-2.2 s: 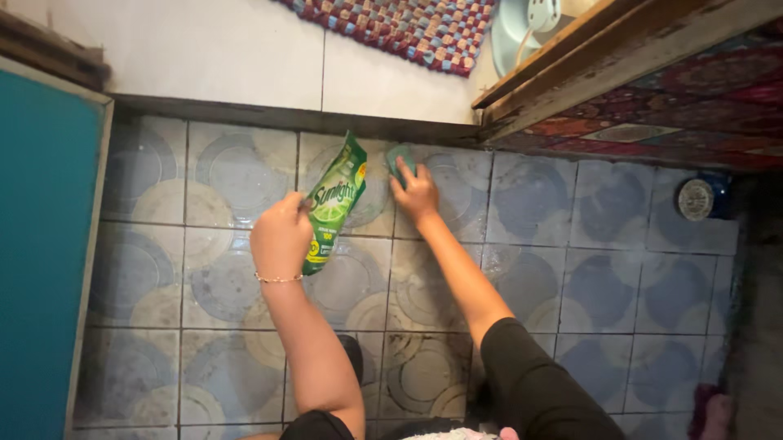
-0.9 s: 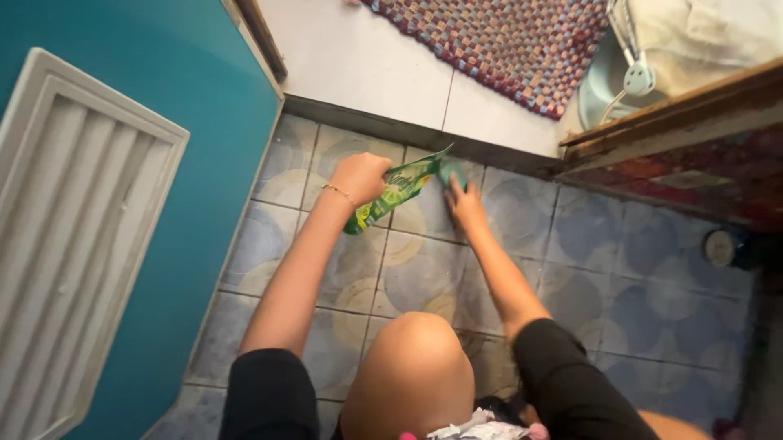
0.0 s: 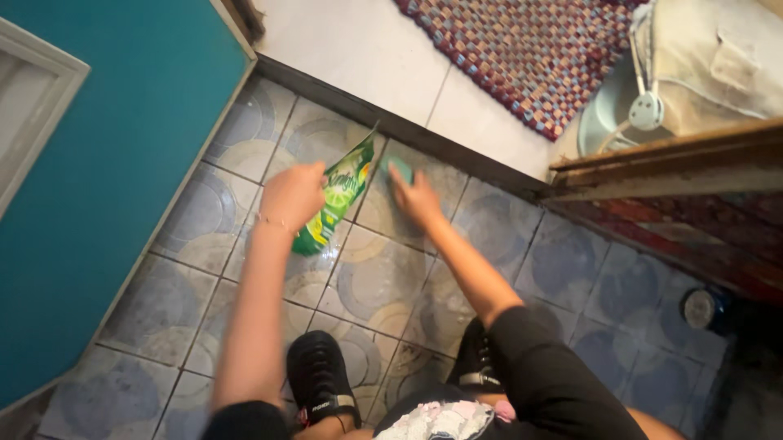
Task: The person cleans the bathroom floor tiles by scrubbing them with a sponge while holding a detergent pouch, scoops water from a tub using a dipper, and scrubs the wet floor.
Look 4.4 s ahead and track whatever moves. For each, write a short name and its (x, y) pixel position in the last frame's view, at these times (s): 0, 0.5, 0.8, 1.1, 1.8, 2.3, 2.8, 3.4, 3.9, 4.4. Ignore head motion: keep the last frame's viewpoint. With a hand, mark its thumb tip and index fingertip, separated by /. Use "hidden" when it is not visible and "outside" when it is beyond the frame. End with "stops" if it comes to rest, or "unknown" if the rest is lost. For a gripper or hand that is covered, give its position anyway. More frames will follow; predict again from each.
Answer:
green Sunlight detergent pouch: (338, 196) (324, 211) (324, 218) (324, 220) (338, 221) (337, 230) (334, 231) (332, 247) (329, 246) (198, 272)
green scrubbing sponge: (399, 172) (373, 191) (399, 157) (384, 181) (369, 212) (374, 214) (378, 216) (379, 211) (379, 211) (425, 144)
left hand: (320, 181)/(320, 182) (298, 208)/(291, 200) (298, 215)/(292, 215) (301, 215)/(296, 212) (320, 210)/(314, 215) (319, 219)/(315, 218) (315, 223)/(312, 224) (315, 234)/(313, 234) (304, 233)/(309, 232) (242, 199)/(245, 204)
right hand: (398, 190)/(389, 169) (374, 208)/(376, 183) (395, 182)/(391, 159) (386, 194)/(399, 180) (375, 232)/(359, 217) (375, 229)/(360, 216) (383, 234)/(364, 220) (387, 231)/(367, 214) (390, 231)/(369, 215) (424, 167)/(418, 140)

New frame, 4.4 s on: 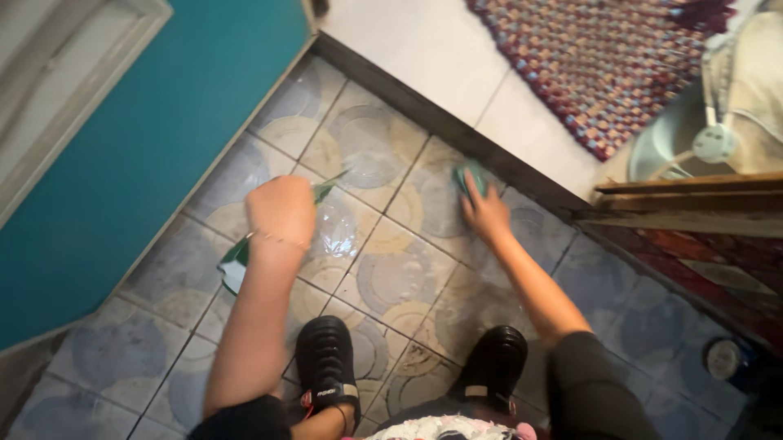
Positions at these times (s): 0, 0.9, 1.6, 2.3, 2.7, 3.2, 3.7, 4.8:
green Sunlight detergent pouch: (240, 259) (192, 267) (174, 238) (303, 190) (351, 210) (339, 128) (468, 73) (618, 188)
green scrubbing sponge: (470, 181) (341, 172) (334, 223) (410, 146) (487, 217) (459, 188) (445, 195) (455, 265)
left hand: (297, 198)/(298, 203) (249, 207)/(242, 206) (218, 160)/(219, 166) (281, 177)/(279, 179) (313, 207)/(322, 193) (310, 161)/(308, 154) (428, 109)/(421, 101) (557, 171)/(561, 160)
right hand: (464, 202)/(464, 176) (354, 187)/(356, 170) (342, 235)/(356, 199) (397, 179)/(393, 149) (478, 240)/(488, 212) (454, 202)/(459, 190) (441, 222)/(439, 193) (464, 285)/(470, 257)

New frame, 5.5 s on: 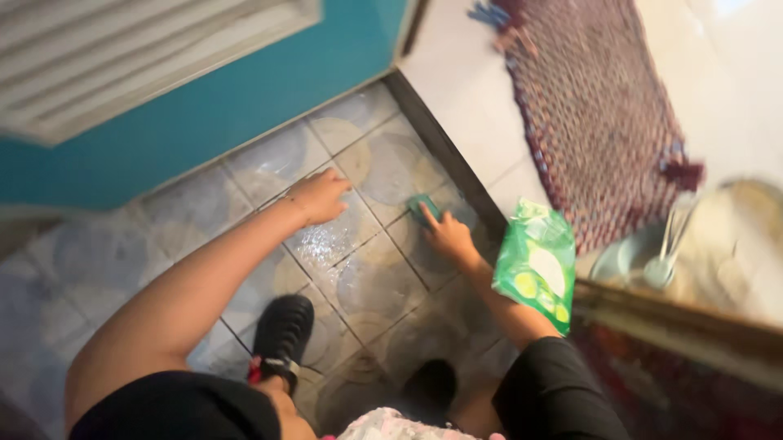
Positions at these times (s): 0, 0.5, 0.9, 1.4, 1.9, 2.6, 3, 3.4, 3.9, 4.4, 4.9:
green Sunlight detergent pouch: (536, 263) (530, 133) outside outside outside outside hidden hidden hidden hidden hidden
green scrubbing sponge: (423, 209) (413, 127) (409, 127) (419, 122) (409, 119) (326, 213) (283, 283) (285, 278) (276, 285) (279, 292) (279, 294)
left hand: (346, 208)/(351, 190) (495, 106)/(512, 93) outside outside (268, 53)/(257, 46) outside outside outside outside outside outside
right hand: (425, 234)/(422, 204) (426, 125)/(450, 98) (420, 149)/(408, 120) (427, 148)/(415, 114) (417, 144)/(406, 104) (342, 225)/(315, 196) (301, 289)/(270, 272) (300, 289)/(270, 269) (295, 292)/(262, 275) (302, 298)/(268, 281) (302, 303)/(270, 282)

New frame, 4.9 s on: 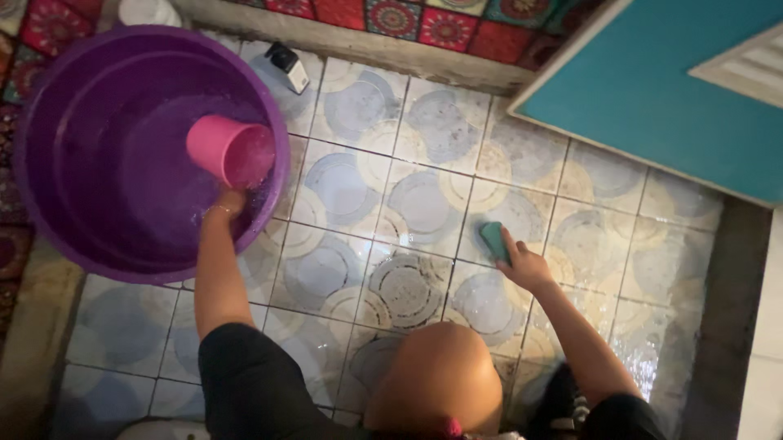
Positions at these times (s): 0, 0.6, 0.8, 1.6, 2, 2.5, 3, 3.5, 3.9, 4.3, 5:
green scrubbing sponge: (495, 240) (534, 259) (546, 270) (681, 294) (633, 323) (643, 300) (626, 276) (596, 258) (589, 260) hidden hidden
pink plastic water dipper: (231, 152) (196, 198) (356, 211) outside (747, 323) (704, 285) (665, 261) (667, 272) (705, 272) outside outside
left hand: (241, 167)/(213, 159) (177, 213)/(179, 225) (264, 203)/(263, 216) (617, 332)/(603, 339) (599, 294)/(584, 300) (577, 283)/(569, 295) (536, 249)/(529, 225) (530, 245)/(530, 225) (541, 248)/(535, 215) (506, 332)/(494, 320) outside
right hand: (498, 265)/(505, 226) (535, 285)/(543, 248) (539, 297)/(556, 255) (663, 314)/(698, 289) (630, 342)/(651, 308) (625, 316)/(646, 295) (605, 292)/(629, 274) (578, 279)/(598, 254) (571, 281)/(591, 255) (676, 338)/(678, 319) outside

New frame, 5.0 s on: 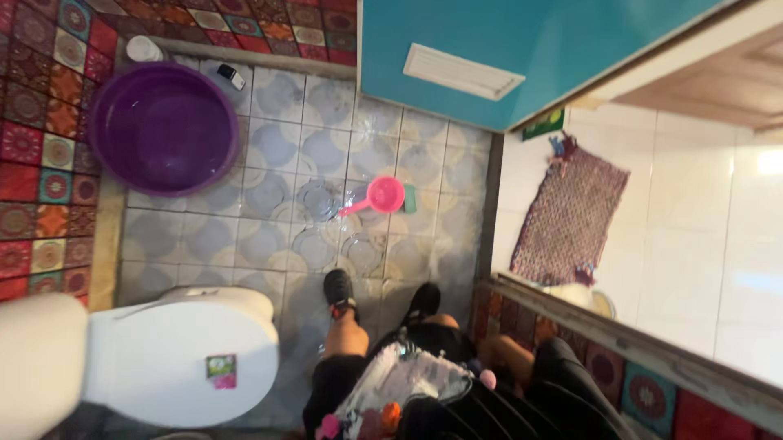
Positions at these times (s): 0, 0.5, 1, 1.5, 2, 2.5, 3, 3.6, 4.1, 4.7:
green scrubbing sponge: (410, 199) (410, 199) (410, 199) (410, 199) (410, 199) (416, 165) (417, 149) (406, 167) (412, 163) (402, 154)
pink plastic water dipper: (384, 194) (384, 194) (384, 194) (384, 194) (384, 194) (389, 169) (384, 160) (369, 151) stops
left hand: (296, 358)/(295, 351) (294, 428)/(291, 417) (329, 304)/(327, 299) (425, 373)/(431, 347) (426, 269)/(430, 262) (381, 160)/(370, 152) (368, 169)/(369, 164) (353, 164)/(349, 155) (355, 164)/(339, 146) (356, 163)/(340, 147)
right hand: (469, 317)/(470, 308) (469, 378)/(470, 373) (467, 305)/(471, 306) (425, 322)/(426, 320) (430, 206)/(433, 203) (409, 173)/(421, 158) (409, 160)/(418, 143) (399, 176)/(408, 161) (403, 172)/(413, 160) (394, 168)/(401, 152)

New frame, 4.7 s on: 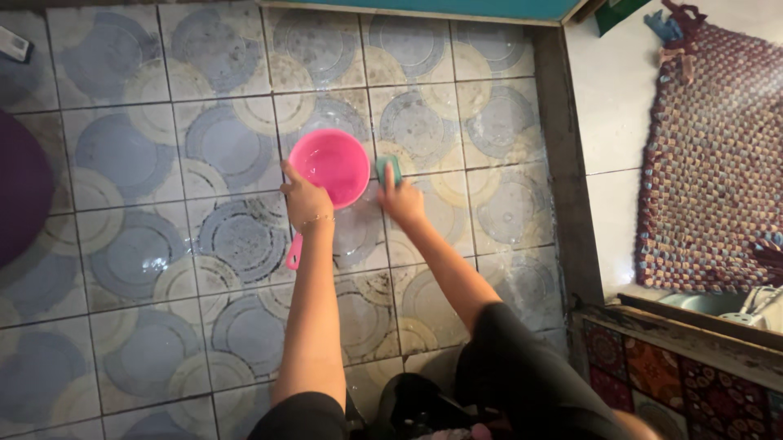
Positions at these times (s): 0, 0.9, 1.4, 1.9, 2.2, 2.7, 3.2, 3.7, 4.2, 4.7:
green scrubbing sponge: (388, 171) (385, 179) (387, 176) (386, 168) (437, 180) (464, 165) (424, 174) (478, 218) (501, 211) (532, 184)
pink plastic water dipper: (329, 169) (329, 169) (329, 171) (328, 172) (333, 168) (348, 157) (351, 164) (350, 167) (365, 178) (442, 172)
left hand: (311, 188)/(279, 162) (312, 189)/(281, 163) (316, 191)/(283, 165) (312, 193)/(285, 165) (316, 190)/(289, 163) (322, 181)/(292, 150) (322, 183)/(298, 155) (323, 186)/(298, 156) (322, 195)/(310, 164) (387, 189)/(379, 157)
right hand: (378, 194)/(387, 167) (371, 192)/(382, 166) (378, 193)/(388, 164) (377, 190)/(388, 163) (431, 191)/(445, 167) (446, 186)/(457, 158) (408, 197)/(415, 169) (457, 231)/(469, 211) (466, 231)/(478, 205) (484, 208)/(495, 186)

